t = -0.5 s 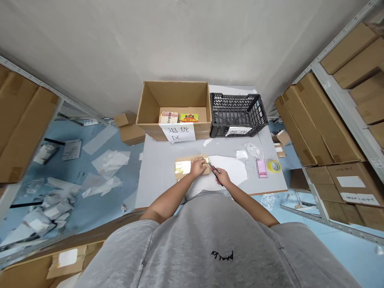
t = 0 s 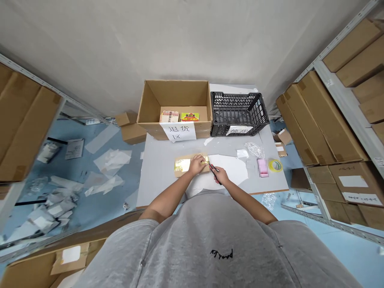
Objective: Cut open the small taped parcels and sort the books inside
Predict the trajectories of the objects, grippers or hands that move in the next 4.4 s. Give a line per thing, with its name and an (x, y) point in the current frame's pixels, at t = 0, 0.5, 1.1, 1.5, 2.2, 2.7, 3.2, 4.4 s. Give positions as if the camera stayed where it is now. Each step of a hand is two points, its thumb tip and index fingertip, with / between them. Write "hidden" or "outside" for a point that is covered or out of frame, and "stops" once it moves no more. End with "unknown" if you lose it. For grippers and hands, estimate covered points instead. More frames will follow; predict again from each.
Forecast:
red and black utility knife: (214, 170) (215, 165) (208, 156) (200, 152) (213, 151) (212, 157) (212, 165) (206, 163)
left hand: (206, 164)/(205, 164) (198, 174)/(196, 156) (194, 162)/(184, 157) (193, 175)/(190, 177) (190, 166)/(175, 156) (201, 161)/(196, 153) (203, 159)/(203, 151) (204, 156)/(203, 150)
right hand: (211, 169)/(210, 171) (212, 166)/(214, 166) (204, 161)/(206, 156) (199, 159)/(201, 156) (207, 156)/(210, 156) (203, 164)/(209, 163) (210, 164)/(211, 167) (204, 162)/(205, 163)

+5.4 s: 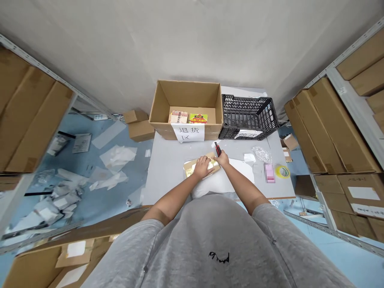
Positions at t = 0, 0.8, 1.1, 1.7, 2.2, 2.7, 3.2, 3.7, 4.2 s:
red and black utility knife: (218, 150) (219, 153) (220, 153) (224, 167) (225, 169) (223, 171) (223, 171) (228, 169) (228, 165)
left hand: (213, 167)/(211, 161) (214, 173)/(210, 164) (217, 171)/(211, 162) (216, 165)/(214, 162) (215, 164)/(215, 163) (215, 166)/(215, 164) (215, 165)/(215, 165) (212, 166)/(211, 160) (188, 169)/(180, 166)
right hand: (212, 158)/(218, 153) (212, 160)/(218, 155) (212, 159)/(218, 156) (222, 165)/(221, 163) (222, 167)/(221, 164) (221, 168)/(221, 165) (221, 169)/(220, 167) (228, 169)/(227, 166) (226, 169)/(229, 163)

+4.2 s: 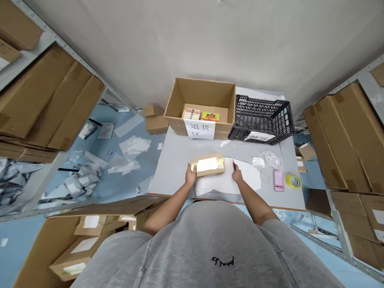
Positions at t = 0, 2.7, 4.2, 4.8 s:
left hand: (195, 164)/(188, 160) (202, 166)/(200, 164) (198, 171)/(199, 169) (198, 171)/(198, 167)
right hand: (233, 170)/(236, 164) (220, 168)/(221, 167) (221, 173)/(221, 168) (219, 171)/(221, 165)

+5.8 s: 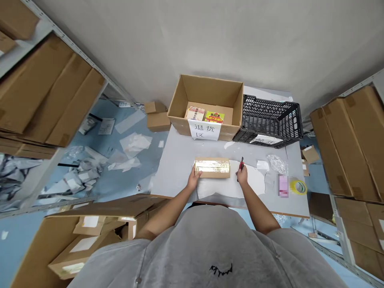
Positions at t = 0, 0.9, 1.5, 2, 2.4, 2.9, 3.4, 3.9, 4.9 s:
red and black utility knife: (241, 166) (203, 167) (222, 168) (237, 171) (239, 167) (233, 171) (234, 172) (227, 177) (232, 180)
right hand: (239, 167)/(238, 165) (205, 168)/(206, 168) (225, 170)/(222, 169) (237, 172)/(236, 172) (236, 168)/(237, 168) (224, 170)/(230, 168) (223, 170)/(231, 168) (229, 169)/(224, 172) (231, 171)/(229, 175)

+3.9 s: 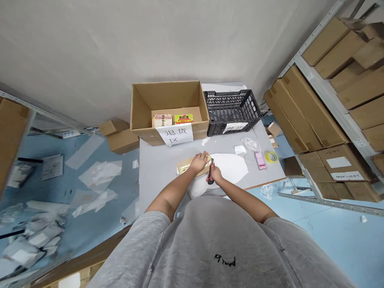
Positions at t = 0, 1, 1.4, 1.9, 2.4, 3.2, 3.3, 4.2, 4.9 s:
red and black utility knife: (211, 170) (217, 171) (214, 155) (214, 155) (215, 157) (219, 166) (219, 167) stops
left hand: (207, 161)/(209, 153) (209, 161)/(209, 153) (206, 164)/(205, 159) (209, 169)/(205, 162) (212, 169)/(206, 163) (211, 164)/(209, 163) stops
right hand: (212, 163)/(208, 168) (214, 164)/(214, 168) (207, 158)/(212, 155) (206, 161)/(211, 156) (208, 157)/(212, 156) (217, 163)/(214, 163) (217, 164)/(215, 163) (216, 165)/(214, 167) (217, 165)/(215, 167)

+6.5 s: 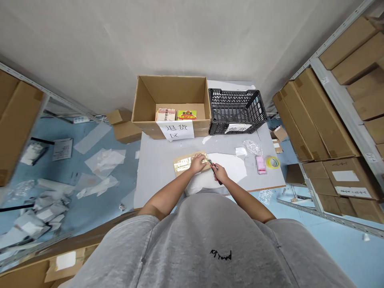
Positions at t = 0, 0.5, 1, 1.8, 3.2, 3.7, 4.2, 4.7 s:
red and black utility knife: (215, 170) (216, 167) (216, 168) hidden (203, 159) (207, 154) stops
left hand: (207, 163)/(206, 162) (207, 162)/(206, 162) (207, 163)/(206, 163) (191, 169)/(174, 163) (192, 157)/(186, 147) (196, 158)/(192, 149) stops

